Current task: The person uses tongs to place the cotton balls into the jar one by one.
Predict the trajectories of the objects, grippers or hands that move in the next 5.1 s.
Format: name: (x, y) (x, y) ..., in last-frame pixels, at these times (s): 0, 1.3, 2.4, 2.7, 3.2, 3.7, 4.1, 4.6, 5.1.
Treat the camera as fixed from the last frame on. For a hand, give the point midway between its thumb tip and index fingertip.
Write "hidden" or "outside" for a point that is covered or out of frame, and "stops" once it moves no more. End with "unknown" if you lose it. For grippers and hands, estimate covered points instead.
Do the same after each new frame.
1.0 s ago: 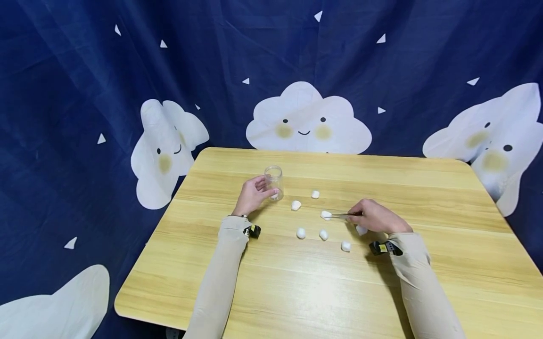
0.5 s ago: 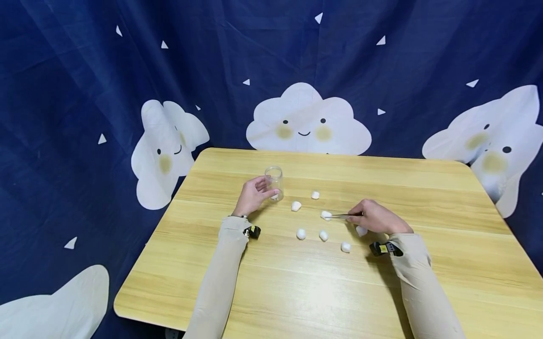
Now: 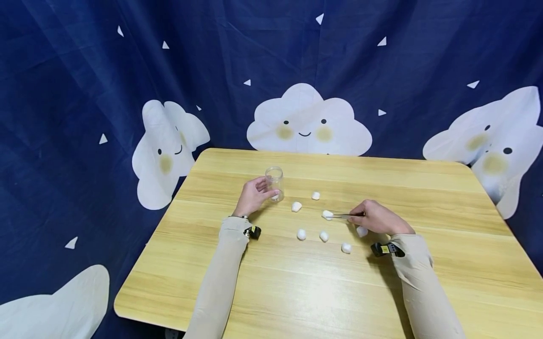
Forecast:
metal tongs: (344, 216) (339, 203) (329, 179) (325, 173) (319, 167) (308, 163) (296, 165) (291, 170) (290, 172)
white cotton ball: (327, 215) (322, 202) (312, 178) (307, 172) (302, 166) (291, 162) (279, 165) (275, 170) (274, 172)
right hand: (349, 222) (343, 208) (332, 185) (328, 179) (323, 172) (311, 168) (299, 170) (295, 176) (293, 177)

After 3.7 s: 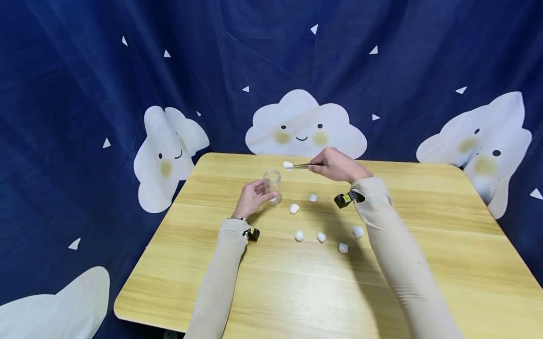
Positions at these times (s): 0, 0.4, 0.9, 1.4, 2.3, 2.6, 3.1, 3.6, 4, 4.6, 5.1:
metal tongs: (305, 166) (292, 168) (288, 173) (287, 174) (286, 174) (286, 174) (286, 174) (286, 175) (288, 175) (297, 176) (309, 179)
white cotton ball: (288, 165) (276, 168) (273, 173) (272, 174) (271, 174) (271, 175) hidden hidden hidden hidden hidden
right hand: (307, 170) (296, 172) (293, 178) (291, 179) (291, 181) (290, 181) (291, 181) (291, 181) (293, 181) (300, 180) (311, 185)

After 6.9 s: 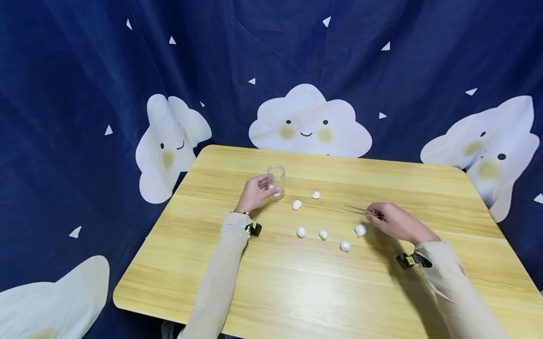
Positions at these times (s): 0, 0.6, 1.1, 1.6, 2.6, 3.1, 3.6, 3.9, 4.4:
metal tongs: (363, 211) (376, 223) (380, 229) (383, 235) (382, 237) (381, 236) (381, 235) (378, 232) (374, 223)
right hand: (365, 217) (379, 229) (383, 236) (384, 242) (384, 247) (383, 244) (383, 241) (380, 237) (376, 229)

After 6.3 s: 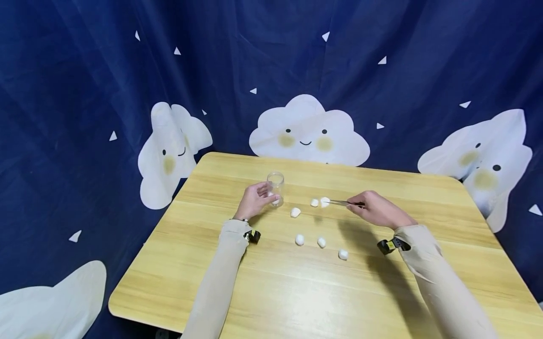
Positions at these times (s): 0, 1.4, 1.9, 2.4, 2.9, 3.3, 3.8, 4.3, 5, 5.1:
metal tongs: (344, 202) (328, 184) (324, 181) (314, 176) (303, 174) (297, 174) (293, 177) stops
white cotton ball: (325, 202) (310, 184) (306, 181) (297, 176) (286, 174) (281, 174) (278, 178) stops
right hand: (345, 208) (331, 191) (327, 188) (317, 183) (307, 182) (301, 181) (299, 185) stops

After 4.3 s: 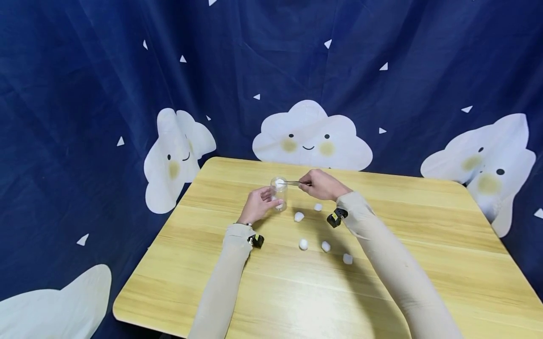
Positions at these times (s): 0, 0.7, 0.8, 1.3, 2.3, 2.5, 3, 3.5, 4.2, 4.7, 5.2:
metal tongs: (294, 183) (294, 183) (294, 184) (293, 183) (306, 182) (313, 184) (327, 192) (334, 199) (333, 207) stops
right hand: (301, 190) (301, 191) (301, 191) (300, 192) (308, 187) (316, 191) (330, 200) (335, 205) (336, 213) stops

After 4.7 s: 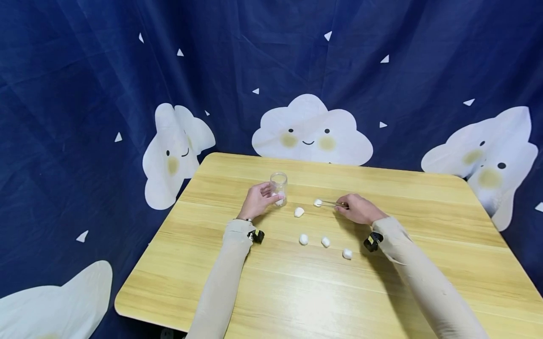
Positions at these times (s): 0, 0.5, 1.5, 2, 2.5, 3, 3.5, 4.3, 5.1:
metal tongs: (333, 203) (332, 204) (333, 205) (333, 204) (333, 201) (334, 199) (333, 195) (329, 191) (324, 187)
white cotton ball: (318, 202) (317, 203) (318, 204) (317, 203) (317, 200) (318, 198) (317, 194) (314, 190) (308, 186)
right hand: (335, 211) (335, 213) (334, 211) (334, 210) (334, 207) (335, 203) (334, 200) (332, 195) (326, 192)

